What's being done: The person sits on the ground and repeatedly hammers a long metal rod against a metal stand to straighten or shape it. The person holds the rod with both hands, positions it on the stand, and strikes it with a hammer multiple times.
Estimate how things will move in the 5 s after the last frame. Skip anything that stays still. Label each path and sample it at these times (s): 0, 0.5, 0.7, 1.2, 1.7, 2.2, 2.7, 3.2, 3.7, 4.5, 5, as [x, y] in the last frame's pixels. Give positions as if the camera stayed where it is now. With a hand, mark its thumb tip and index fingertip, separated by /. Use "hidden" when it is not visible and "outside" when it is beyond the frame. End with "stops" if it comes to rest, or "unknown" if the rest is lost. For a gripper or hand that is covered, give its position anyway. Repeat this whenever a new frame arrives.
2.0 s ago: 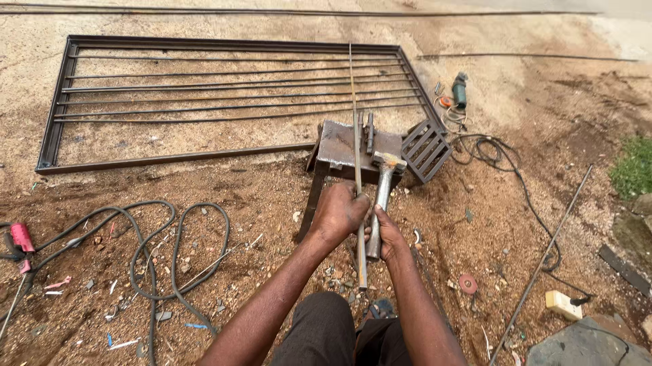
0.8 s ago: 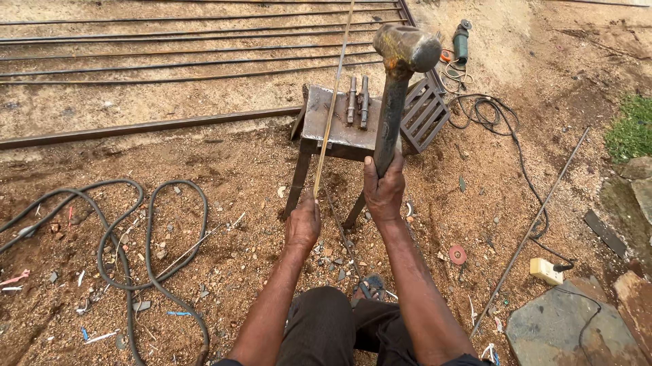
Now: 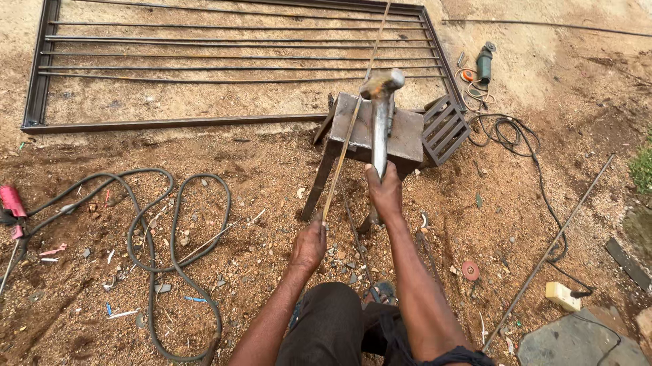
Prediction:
long rusty square metal rod: [349, 132] [350, 141] [356, 134] [378, 141] [346, 164] [332, 151] [333, 153] [339, 128] [337, 127] [341, 134] [342, 139]
ball-peen hammer with steel handle: [380, 137] [391, 164] [395, 163] [400, 164] [399, 175] [396, 132] [369, 148] [367, 151] [394, 118] [374, 119] [388, 150]
left hand: [323, 227]/[322, 213] [333, 222]/[334, 210] [344, 208]/[345, 202] [370, 187]/[373, 184] [316, 269]/[316, 252] [278, 283]/[277, 265] [284, 291]/[280, 265] [322, 168]/[319, 173] [319, 180]/[311, 168] [307, 211]/[311, 228] [302, 237]/[297, 229]
right hand: [370, 173]/[376, 171] [386, 180]/[376, 186] [386, 178]/[377, 184] [390, 178]/[383, 186] [388, 190]/[384, 193] [378, 179]/[391, 167] [366, 185]/[377, 175] [362, 187]/[372, 174] [378, 167]/[406, 142] [372, 163]/[393, 135] [377, 177]/[396, 162]

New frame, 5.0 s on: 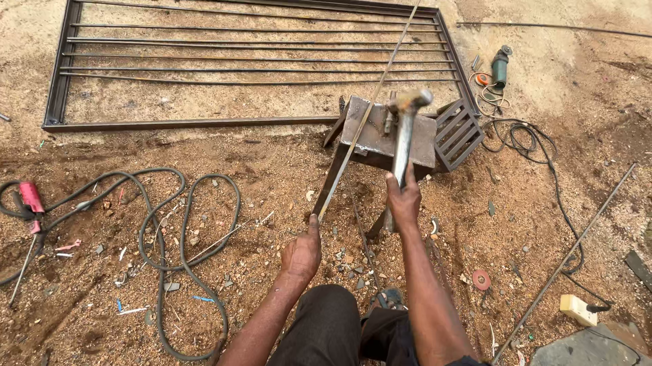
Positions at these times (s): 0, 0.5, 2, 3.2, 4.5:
long rusty square metal rod: [356, 139] [361, 153] [409, 162] [394, 202] [346, 135]
ball-peen hammer with steel handle: [401, 150] [413, 165] [414, 136] [410, 147] [395, 149]
left hand: [314, 234]/[309, 227] [302, 267]/[302, 250] [414, 170]/[419, 181] [388, 225]/[400, 232] [323, 183]/[322, 189]
right hand: [390, 177]/[410, 163] [402, 180]/[415, 172] [412, 146]/[398, 151] [391, 177]/[382, 179] [327, 242]/[328, 241]

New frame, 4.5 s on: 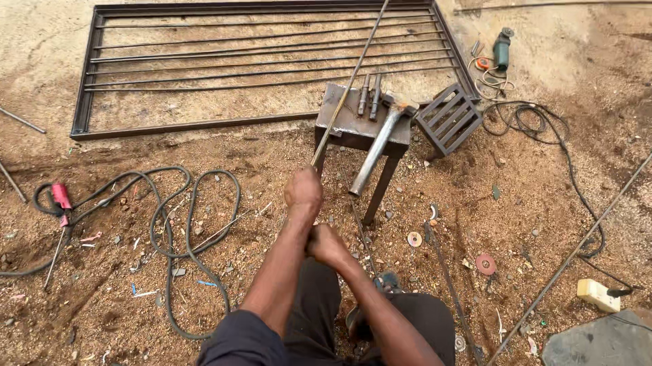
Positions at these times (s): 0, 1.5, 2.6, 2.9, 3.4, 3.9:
long rusty square metal rod: [330, 127] [339, 139] [335, 137] [338, 141] [310, 182] [339, 188]
ball-peen hammer with steel handle: [380, 140] [390, 111] [386, 166] [400, 151] stops
left hand: [309, 174]/[309, 180] [306, 205]/[305, 203] [305, 202]/[302, 201] [309, 210]/[303, 189] [274, 259]/[263, 237] [319, 244]/[313, 219]
right hand: [310, 230]/[312, 229] [375, 158]/[401, 138] [383, 185]/[385, 183] [331, 177]/[333, 176] [327, 160]/[316, 159] [360, 139]/[345, 140]

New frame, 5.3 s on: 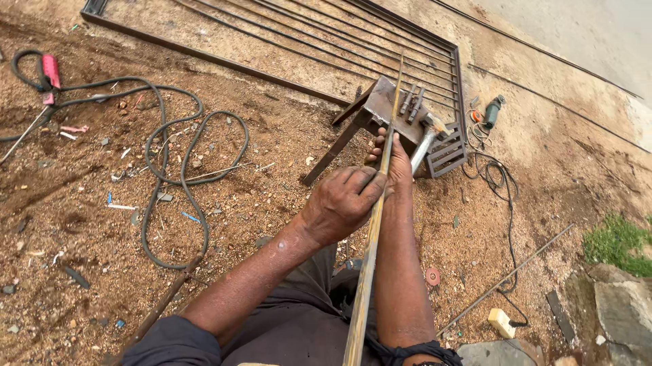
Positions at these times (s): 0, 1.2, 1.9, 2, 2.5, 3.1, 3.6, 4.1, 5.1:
long rusty square metal rod: [385, 168] [414, 170] [395, 164] [392, 160] [393, 159] [393, 156] [351, 153] [360, 132] [357, 132]
ball-peen hammer with steel handle: [422, 150] [422, 150] [422, 150] [422, 150] [422, 150] [422, 150] [422, 150] [422, 150] [420, 135]
left hand: [377, 193]/[381, 177] [415, 196]/[432, 169] [393, 193]/[403, 177] [387, 196]/[395, 181] [377, 271]/[368, 250] [387, 301]/[370, 276] [319, 269]/[303, 256] [336, 157]/[331, 159] [313, 185]/[308, 184]
right hand: [397, 132]/[383, 132] [419, 137]/[406, 131] [404, 136]/[392, 134] [401, 135]/[388, 134] [396, 137]/[387, 135] [401, 136]/[387, 140] [361, 136]/[355, 140] [301, 180]/[290, 187] [399, 168]/[412, 161]

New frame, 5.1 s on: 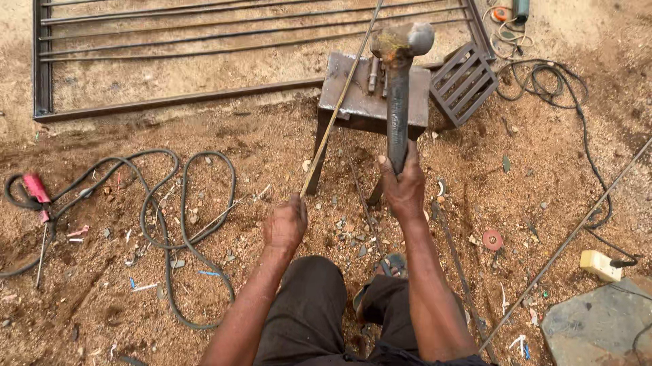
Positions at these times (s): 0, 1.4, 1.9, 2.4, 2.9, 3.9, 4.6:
long rusty square metal rod: [332, 122] [325, 100] [324, 123] [333, 120] [335, 108] [323, 184] [333, 186]
ball-peen hammer with steel handle: [397, 110] [398, 150] [408, 135] [394, 113] [407, 139] [393, 141] [393, 141]
left hand: [300, 199]/[297, 197] [286, 157]/[283, 167] [251, 231]/[248, 223] [253, 229]/[250, 227] [302, 151]/[302, 157] [312, 296]/[300, 283] outside
right hand: [384, 158]/[400, 141] [381, 177]/[386, 174] [386, 171]/[399, 163] [381, 146]/[392, 138] [395, 152]/[397, 155] [343, 141]/[329, 142] [361, 136]/[340, 137]

